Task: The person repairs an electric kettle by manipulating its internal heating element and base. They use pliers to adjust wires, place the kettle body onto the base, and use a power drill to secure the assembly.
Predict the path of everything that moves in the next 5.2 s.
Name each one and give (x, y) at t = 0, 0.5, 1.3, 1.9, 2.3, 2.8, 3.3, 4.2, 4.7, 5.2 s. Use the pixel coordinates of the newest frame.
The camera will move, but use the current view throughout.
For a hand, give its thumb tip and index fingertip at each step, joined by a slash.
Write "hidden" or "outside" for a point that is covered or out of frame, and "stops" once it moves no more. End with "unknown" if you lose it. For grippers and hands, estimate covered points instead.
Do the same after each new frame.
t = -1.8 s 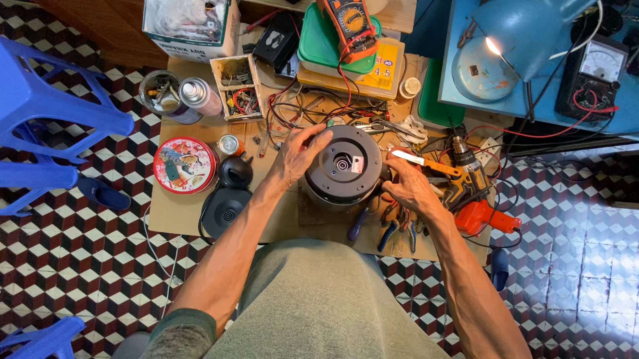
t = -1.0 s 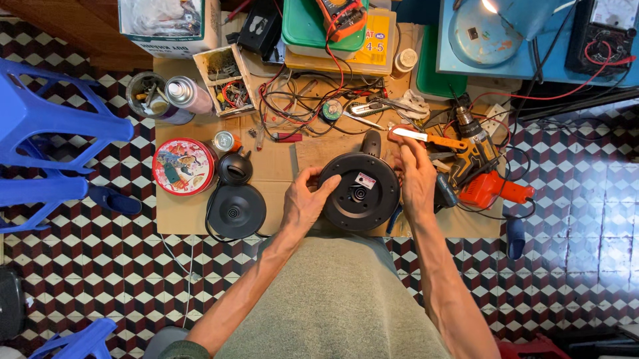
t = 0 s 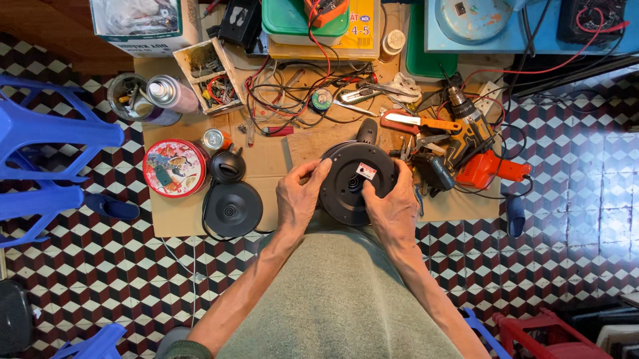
electric kettle with black bottom: (356, 183) (355, 180) (353, 178) (353, 179) (355, 181) (353, 181) (352, 181) (343, 191) stops
left hand: (325, 164)/(320, 165) (327, 188)/(322, 161) (340, 178)/(325, 142) (334, 173)/(331, 151) (332, 170)/(324, 150) (307, 167)/(309, 145) (335, 170)/(324, 149) (324, 201)/(312, 171) (322, 203)/(311, 177) (325, 198)/(312, 170)
right hand: (366, 183)/(395, 160) (367, 182)/(395, 162) (367, 178)/(393, 159) (367, 179)/(396, 160) (368, 183)/(400, 164) (363, 184)/(399, 167) (370, 186)/(389, 169) (363, 209)/(379, 180) (366, 208)/(381, 181) (366, 203)/(380, 176)

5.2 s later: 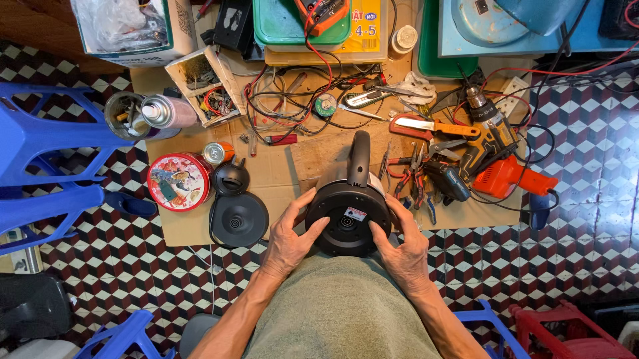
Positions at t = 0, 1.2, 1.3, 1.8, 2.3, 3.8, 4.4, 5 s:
electric kettle with black bottom: (346, 212) (348, 198) (349, 197) (365, 174) (358, 153) (378, 133) stops
left hand: (327, 223)/(314, 191) (329, 186)/(317, 162) (331, 185)/(320, 161) (345, 159)/(332, 137) (331, 146)/(314, 128) (364, 120)/(337, 106) stops
right hand: (371, 227)/(387, 199) (372, 193)/(386, 176) (373, 193)/(386, 175) (394, 160)/(400, 151) (377, 130)/(381, 115) (395, 110)/(394, 94) stops

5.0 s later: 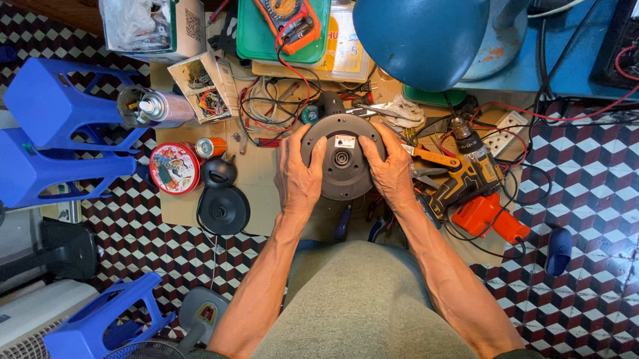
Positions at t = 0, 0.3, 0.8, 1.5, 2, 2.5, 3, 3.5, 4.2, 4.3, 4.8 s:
electric kettle with black bottom: (341, 158) (336, 182) (323, 188) (317, 188) (316, 189) (312, 188) (332, 190) (337, 197) (330, 199) (329, 197) (322, 198)
left hand: (323, 142)/(307, 126) (322, 177)/(301, 160) (307, 187)/(286, 176) (288, 177)/(281, 174) (288, 176)/(278, 174) (283, 179)/(275, 172) (194, 173)/(179, 169) (198, 168)/(198, 167) (196, 169)/(190, 167) (200, 171)/(195, 164) (201, 168)/(199, 166)
right hand: (362, 140)/(370, 125) (357, 170)/(362, 150) (346, 175)/(347, 156) (332, 163)/(335, 147) (328, 163)/(336, 150) (323, 190)/(339, 160) (341, 197)/(359, 172) (346, 204)/(363, 177) (337, 205)/(356, 177) (337, 204)/(356, 177) (329, 201)/(350, 169)

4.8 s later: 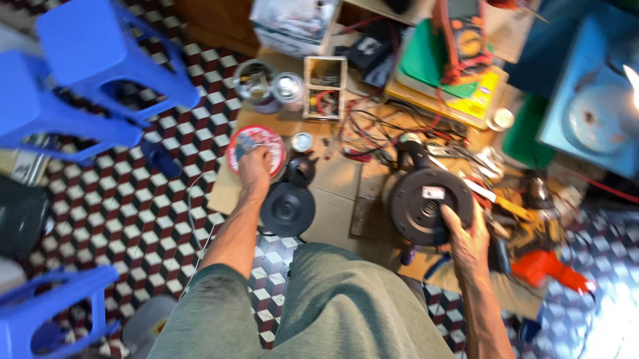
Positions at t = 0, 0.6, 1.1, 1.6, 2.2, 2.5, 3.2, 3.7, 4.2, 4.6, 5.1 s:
electric kettle with black bottom: (428, 206) (461, 214) (467, 215) (466, 213) (470, 212) (470, 211) (470, 209) (469, 210) (467, 211) (451, 207) (439, 206)
left hand: (270, 154)/(267, 151) (429, 199)/(423, 194) (434, 192)/(428, 188) (434, 192)/(428, 187) (419, 191)/(424, 183) (422, 220)/(422, 213) (429, 224)/(432, 218) (424, 234)/(437, 216) (416, 236)/(430, 215) (291, 171)/(285, 163) (265, 156)/(256, 154)

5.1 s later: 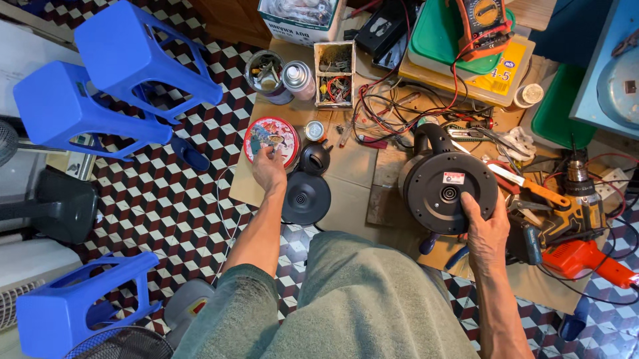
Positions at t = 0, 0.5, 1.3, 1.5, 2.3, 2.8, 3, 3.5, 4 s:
electric kettle with black bottom: (448, 191) (452, 204) (459, 201) stops
left hand: (280, 152)/(271, 150) (371, 167)/(367, 166) (478, 210)/(476, 204) (474, 202)/(477, 196) (452, 192)/(469, 164) (459, 205)/(467, 163) stops
right hand: (464, 194)/(479, 178) (468, 207)/(493, 192) (483, 211)/(475, 208) (487, 212)/(480, 207) (467, 224)/(483, 215) (477, 221)/(483, 216) (478, 215)/(483, 211) (476, 213)/(484, 212) (471, 231)/(482, 214)

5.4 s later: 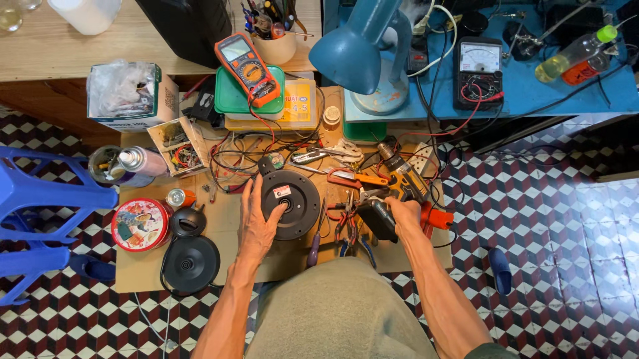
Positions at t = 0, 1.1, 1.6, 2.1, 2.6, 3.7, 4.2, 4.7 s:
yellow and black cordless drill: (401, 185) (339, 203) (321, 205) (323, 201) (307, 205) (274, 169) (265, 173) (279, 168)
left hand: (285, 206)/(260, 175) (274, 198)/(248, 169) (268, 192)/(245, 170) (266, 191)/(245, 171) (266, 192)/(244, 171) (264, 195)/(244, 172) (269, 193)/(247, 170) (269, 192)/(247, 168)
right hand: (386, 198)/(389, 204) (337, 231)/(342, 202) (320, 230)/(326, 206) (323, 229)/(330, 206) (318, 233)/(310, 213) (290, 201)/(287, 182) (282, 203)/(280, 184) (295, 201)/(298, 180)

